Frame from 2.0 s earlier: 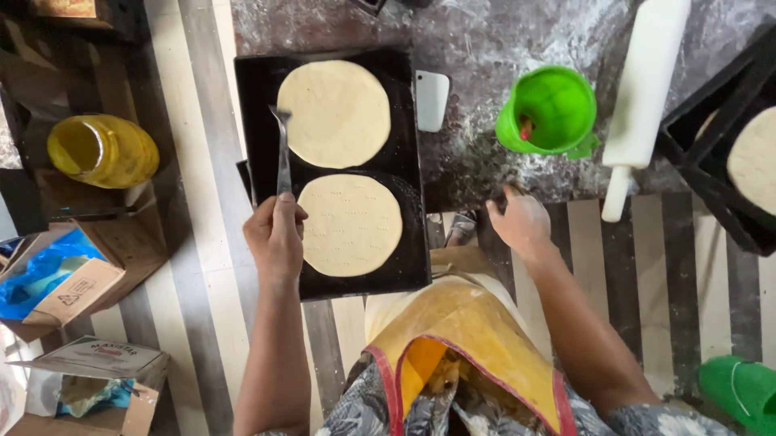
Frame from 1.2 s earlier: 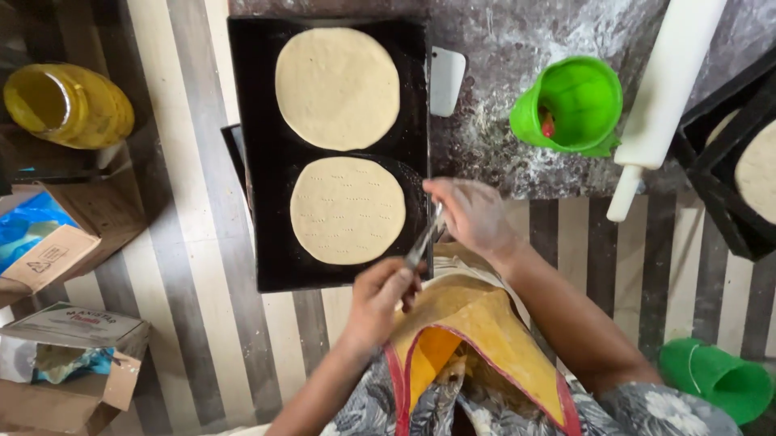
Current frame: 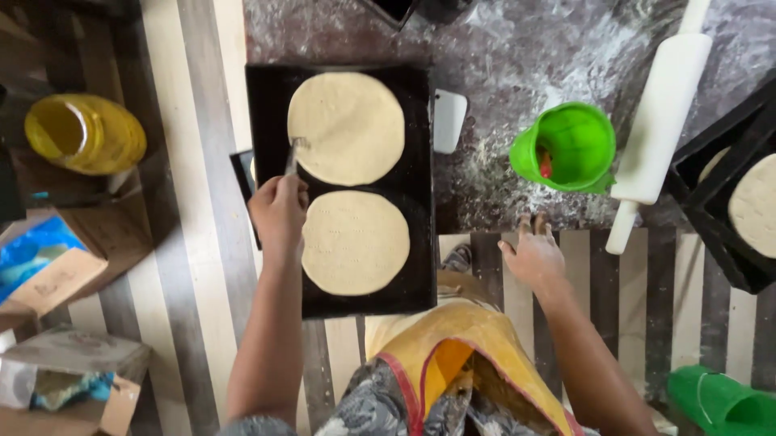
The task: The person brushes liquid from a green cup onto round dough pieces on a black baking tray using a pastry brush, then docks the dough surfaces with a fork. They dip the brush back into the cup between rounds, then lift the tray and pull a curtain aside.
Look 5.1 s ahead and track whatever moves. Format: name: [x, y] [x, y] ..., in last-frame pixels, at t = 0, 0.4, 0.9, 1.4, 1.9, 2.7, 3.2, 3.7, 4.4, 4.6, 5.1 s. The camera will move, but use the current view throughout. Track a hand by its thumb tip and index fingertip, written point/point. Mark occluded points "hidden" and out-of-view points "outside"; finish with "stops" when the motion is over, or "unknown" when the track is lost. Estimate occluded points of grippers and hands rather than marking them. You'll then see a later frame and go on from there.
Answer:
metal fork: [292, 163] [266, 86] [315, 94] [317, 133] [316, 197] [375, 203] [385, 131] [369, 117] [352, 135] [353, 171] [362, 153]
left hand: [290, 177]/[303, 185] [273, 134]/[286, 152] [309, 116]/[318, 132] [311, 163]/[323, 183] [311, 210]/[324, 232] [363, 203]/[369, 225] [378, 167]/[386, 195] [362, 126]/[367, 147] [349, 153]/[357, 177] [339, 170]/[348, 197] [354, 177]/[363, 204]

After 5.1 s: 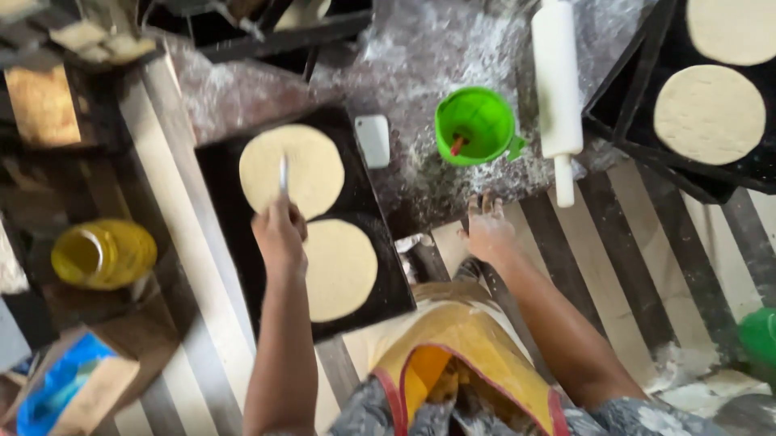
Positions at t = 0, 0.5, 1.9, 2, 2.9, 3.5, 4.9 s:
metal fork: [284, 179] [276, 180] hidden hidden [321, 209] hidden hidden
black baking tray with two dough rounds: [306, 223] [306, 223] [311, 223] [314, 221] [763, 51] [774, 56] hidden
black baking tray with two dough rounds: hidden hidden hidden hidden [339, 271] [339, 271] [300, 260]
left hand: [285, 201]/[298, 221] [287, 204]/[300, 225] [168, 272]/[198, 292] [178, 276]/[199, 295] [363, 232]/[370, 236] [394, 169]/[386, 166] [312, 298]/[310, 303]
right hand: [458, 235]/[474, 195] [457, 232]/[475, 193] [405, 273]/[407, 266] [420, 258]/[418, 241] [771, 155]/[759, 152] [761, 169]/outside unknown

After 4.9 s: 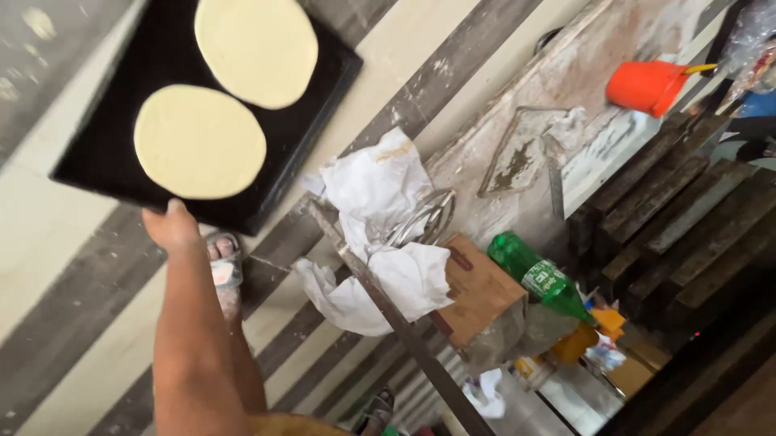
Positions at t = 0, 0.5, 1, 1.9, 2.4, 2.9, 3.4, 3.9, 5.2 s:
black baking tray with two dough rounds: [212, 97] hidden hidden outside stops

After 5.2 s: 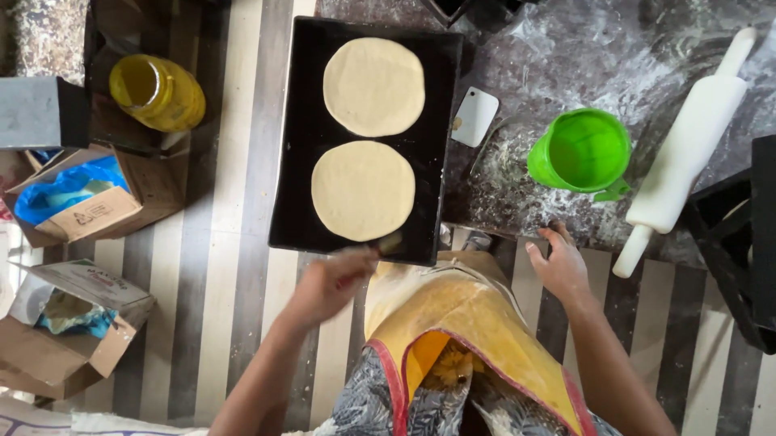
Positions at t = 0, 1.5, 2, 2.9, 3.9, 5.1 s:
red-handled pastry brush: [370, 254] [329, 177] [414, 199] [359, 247] [426, 176] [553, 156]
green plastic cup: [582, 153] [582, 153] [582, 153] [582, 153] [582, 153] [565, 159]
left hand: [351, 275]/[364, 270] [363, 216]/[367, 220] [397, 224]/[406, 224] [355, 271]/[364, 262] [441, 200]/[444, 192] [534, 173]/[548, 165]
right hand: [530, 246]/[542, 230] [525, 249]/[538, 232] [524, 249]/[537, 232] [551, 238]/[560, 226] [637, 218]/[641, 204] [602, 189]/[613, 178]

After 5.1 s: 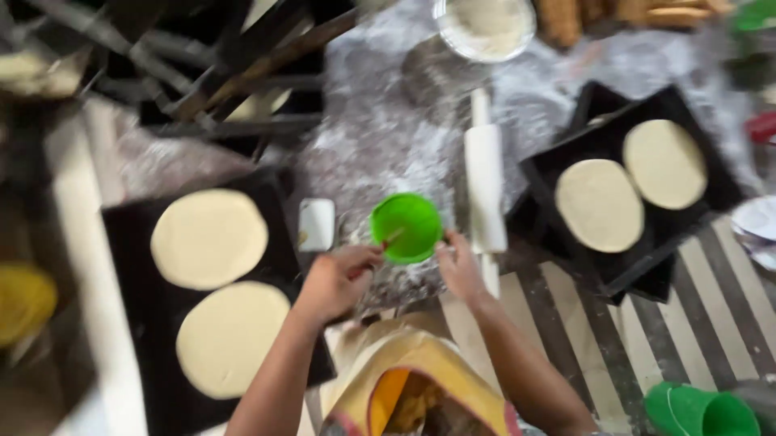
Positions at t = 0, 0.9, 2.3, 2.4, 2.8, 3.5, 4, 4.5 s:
red-handled pastry brush: [381, 247] [105, 244] [354, 241] [288, 247] [100, 287] [230, 279] [145, 246] [182, 224]
left hand: [367, 273]/[375, 261] [150, 257]/[145, 244] [345, 255]/[354, 247] [282, 262]/[286, 252] [117, 313]/[121, 299] [216, 299]/[219, 290] [147, 275]/[162, 272] [200, 242]/[205, 232]
right hand: [440, 245]/[446, 230] [434, 285]/[443, 265] [437, 241]/[441, 229] [437, 240]/[439, 227] [438, 239]/[439, 228] stops

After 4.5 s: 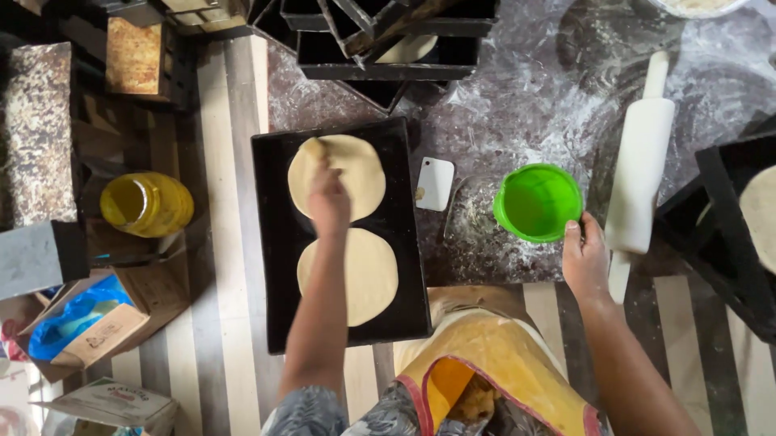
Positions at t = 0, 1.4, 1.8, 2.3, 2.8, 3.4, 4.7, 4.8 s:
metal fork: [451, 211] [451, 211] [451, 211] [451, 211] [451, 211] hidden [421, 313] [409, 332]
red-handled pastry brush: [321, 165] [375, 186] [383, 185] [289, 237] [314, 222] [538, 228] [548, 233] [548, 233]
left hand: [333, 184]/[339, 176] [375, 202]/[381, 196] [376, 204]/[379, 198] [287, 247]/[286, 240] [291, 245]/[288, 239] [505, 233]/[502, 221] [398, 342]/[396, 336] [390, 361]/[388, 345]
right hand: [572, 224]/[579, 213] [572, 222]/[579, 211] [572, 223]/[577, 211] [572, 224]/[577, 213] [571, 223]/[579, 211] [609, 250]/[612, 228] [458, 285]/[440, 289] [429, 311]/[420, 318]

